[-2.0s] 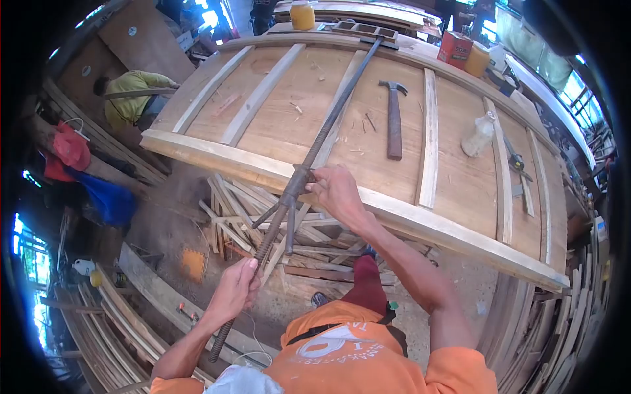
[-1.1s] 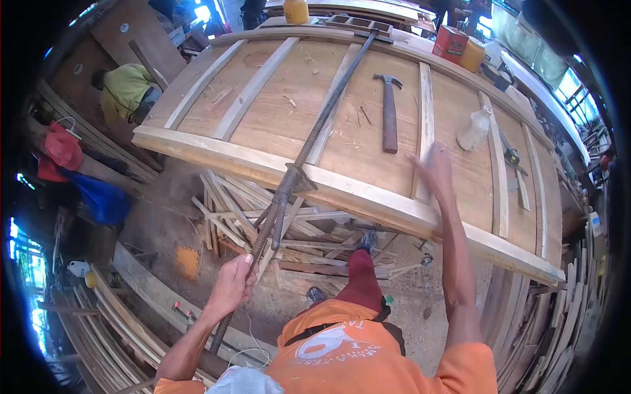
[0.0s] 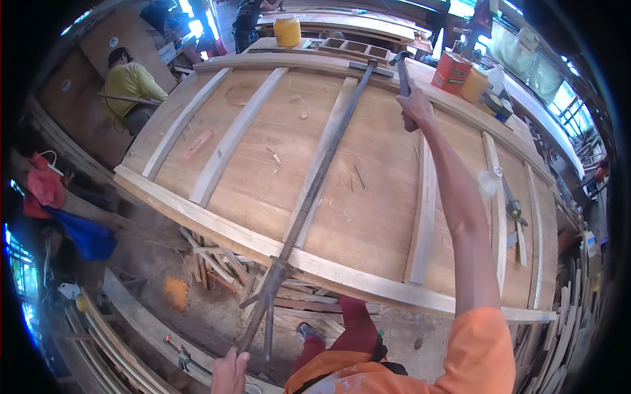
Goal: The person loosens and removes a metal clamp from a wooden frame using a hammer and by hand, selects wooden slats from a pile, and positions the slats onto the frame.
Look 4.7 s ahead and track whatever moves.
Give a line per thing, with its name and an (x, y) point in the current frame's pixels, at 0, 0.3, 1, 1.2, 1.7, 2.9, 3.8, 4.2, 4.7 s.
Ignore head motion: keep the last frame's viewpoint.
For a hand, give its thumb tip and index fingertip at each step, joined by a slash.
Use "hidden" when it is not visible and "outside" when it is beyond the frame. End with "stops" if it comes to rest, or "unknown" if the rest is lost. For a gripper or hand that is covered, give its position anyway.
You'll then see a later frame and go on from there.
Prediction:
long metal bar clamp: (288, 248) (288, 247) (289, 238) (287, 237) (295, 221) (285, 224) (266, 248) (252, 271) (261, 273)
claw hammer with wooden handle: (405, 91) (395, 88) (395, 87) (404, 83) (405, 99) (406, 100) (397, 159) (390, 174) (390, 174)
left hand: (244, 350)/(241, 362) (242, 360)/(235, 355) (240, 357)/(239, 360) (238, 357)/(240, 362) (244, 344)/(246, 366) (223, 371)/(223, 377) (215, 354)/(217, 366) (215, 352)/(214, 366) (225, 359)/(224, 372)
right hand: (398, 93)/(408, 77) (393, 91)/(400, 73) (392, 89)/(395, 71) (401, 86)/(406, 70) (402, 101)/(406, 88) (404, 106)/(409, 87) (391, 165)/(396, 162) (348, 202)/(362, 189) (281, 274)/(286, 269)

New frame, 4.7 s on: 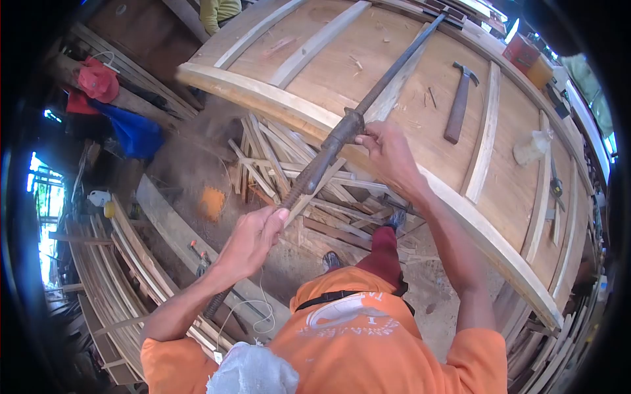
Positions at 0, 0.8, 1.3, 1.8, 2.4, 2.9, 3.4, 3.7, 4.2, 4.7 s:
long metal bar clamp: (349, 124) (351, 133) (355, 140) (351, 142) (339, 131) (341, 138) (344, 134) (347, 131) (355, 137) (354, 143)
left hand: (282, 209)/(272, 233) (288, 216)/(277, 239) (295, 221)/(284, 243) (294, 217)/(286, 235) (280, 204)/(270, 227) (283, 206)/(272, 228) (284, 208)/(274, 232) (285, 211)/(276, 233) (296, 219)/(289, 238) (303, 222)/(293, 242)
right hand: (361, 140)/(366, 138) (368, 144)/(370, 144) (363, 148)/(369, 142) (297, 215)/(305, 199) (353, 151)/(360, 136) (355, 149)/(357, 140) (361, 143)/(348, 148) (357, 143)/(347, 144) (344, 148)/(340, 144) (344, 148)/(340, 142)

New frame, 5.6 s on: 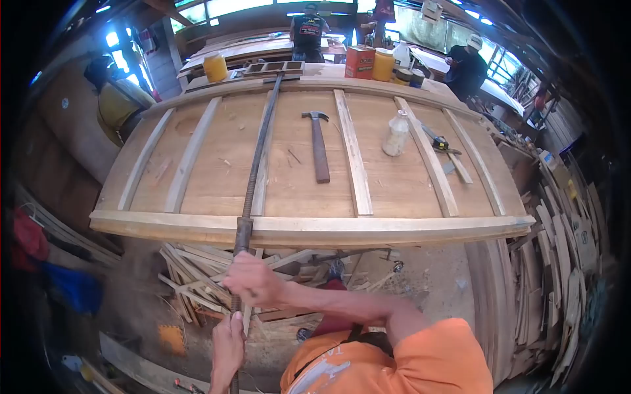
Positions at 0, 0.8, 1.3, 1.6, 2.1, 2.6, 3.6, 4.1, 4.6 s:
long metal bar clamp: (246, 215) (238, 233) (239, 229) (244, 226) (248, 227) (252, 229) (251, 227) (249, 226) (258, 229)
left hand: (237, 312)/(242, 329) (239, 312)/(241, 327) (247, 298)/(231, 273) (243, 295)/(211, 258) (245, 316)/(251, 320) (247, 313)/(256, 320) (242, 312)/(254, 320) (242, 311)/(255, 318) (252, 314)/(263, 321)
right hand: (224, 295)/(219, 271) (264, 257)/(267, 249) (240, 263)/(227, 266) (246, 258)/(238, 274) (249, 258)/(253, 268) (259, 260)/(260, 269) (272, 238)/(265, 252) (263, 230)/(251, 237) (262, 245)/(255, 244)

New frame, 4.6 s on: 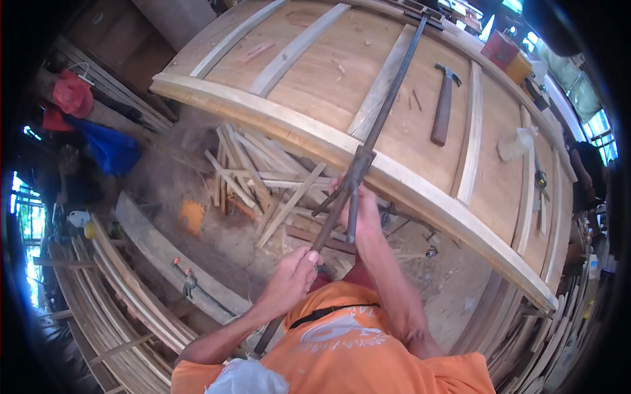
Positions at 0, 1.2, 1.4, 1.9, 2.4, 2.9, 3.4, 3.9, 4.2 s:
long metal bar clamp: (363, 159) (367, 149) (366, 151) (366, 154) (354, 150) (373, 160) (368, 145) (360, 149) (361, 154)
left hand: (314, 253)/(320, 264) (305, 272)/(317, 275) (302, 271)/(315, 274) (300, 269)/(313, 275) (295, 264)/(309, 271) (299, 267)/(313, 272) (302, 272)/(315, 275) stops
right hand: (353, 175)/(346, 170) (305, 221)/(332, 175) (341, 222)/(354, 184) (329, 215)/(324, 207) (288, 207)/(295, 184) (367, 225)/(356, 182) (332, 201)/(334, 168) (337, 206)/(344, 183) (355, 217)/(365, 200)

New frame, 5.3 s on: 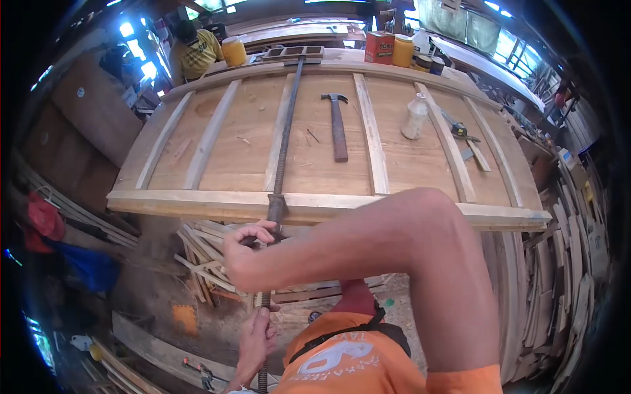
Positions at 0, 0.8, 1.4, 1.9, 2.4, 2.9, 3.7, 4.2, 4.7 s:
long metal bar clamp: (277, 201) (269, 204) (284, 141) stops
claw hammer with wooden handle: (337, 127) (337, 127) (337, 127) (343, 116) (333, 67) (302, 46) (303, 55) (331, 116) (328, 122)
left hand: (265, 307)/(278, 309) (268, 306)/(279, 310) (266, 158)/(260, 149) (285, 87)/(276, 95) (299, 102)/(286, 91) (295, 99)/(281, 91) (292, 97)/(279, 90) (289, 102)/(284, 104) (284, 88)/(286, 89)
right hand: (274, 253)/(268, 232) (272, 240)/(267, 225) (328, 102)/(338, 104) (329, 99)/(337, 104) (315, 57)/(318, 51) (298, 47)/(291, 40) (292, 53)/(289, 48) (325, 100)/(327, 98) (326, 109)/(331, 103)

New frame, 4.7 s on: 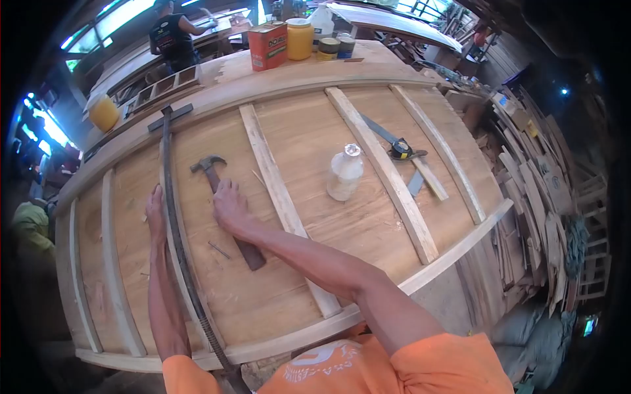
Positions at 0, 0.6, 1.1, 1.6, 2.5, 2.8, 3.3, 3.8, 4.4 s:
long metal bar clamp: (188, 281) (188, 281) (229, 353) (227, 335) (234, 377) (238, 393) (235, 382) stops
claw hammer with wooden handle: (228, 210) (228, 223) stops
left hand: (156, 186)/(159, 180) (155, 367)/(156, 349) outside outside outside outside outside outside (204, 297)/(176, 290)
right hand: (218, 200)/(222, 185) (199, 289)/(208, 264) outside/(237, 392) outside/(280, 391) outside outside outside outside outside

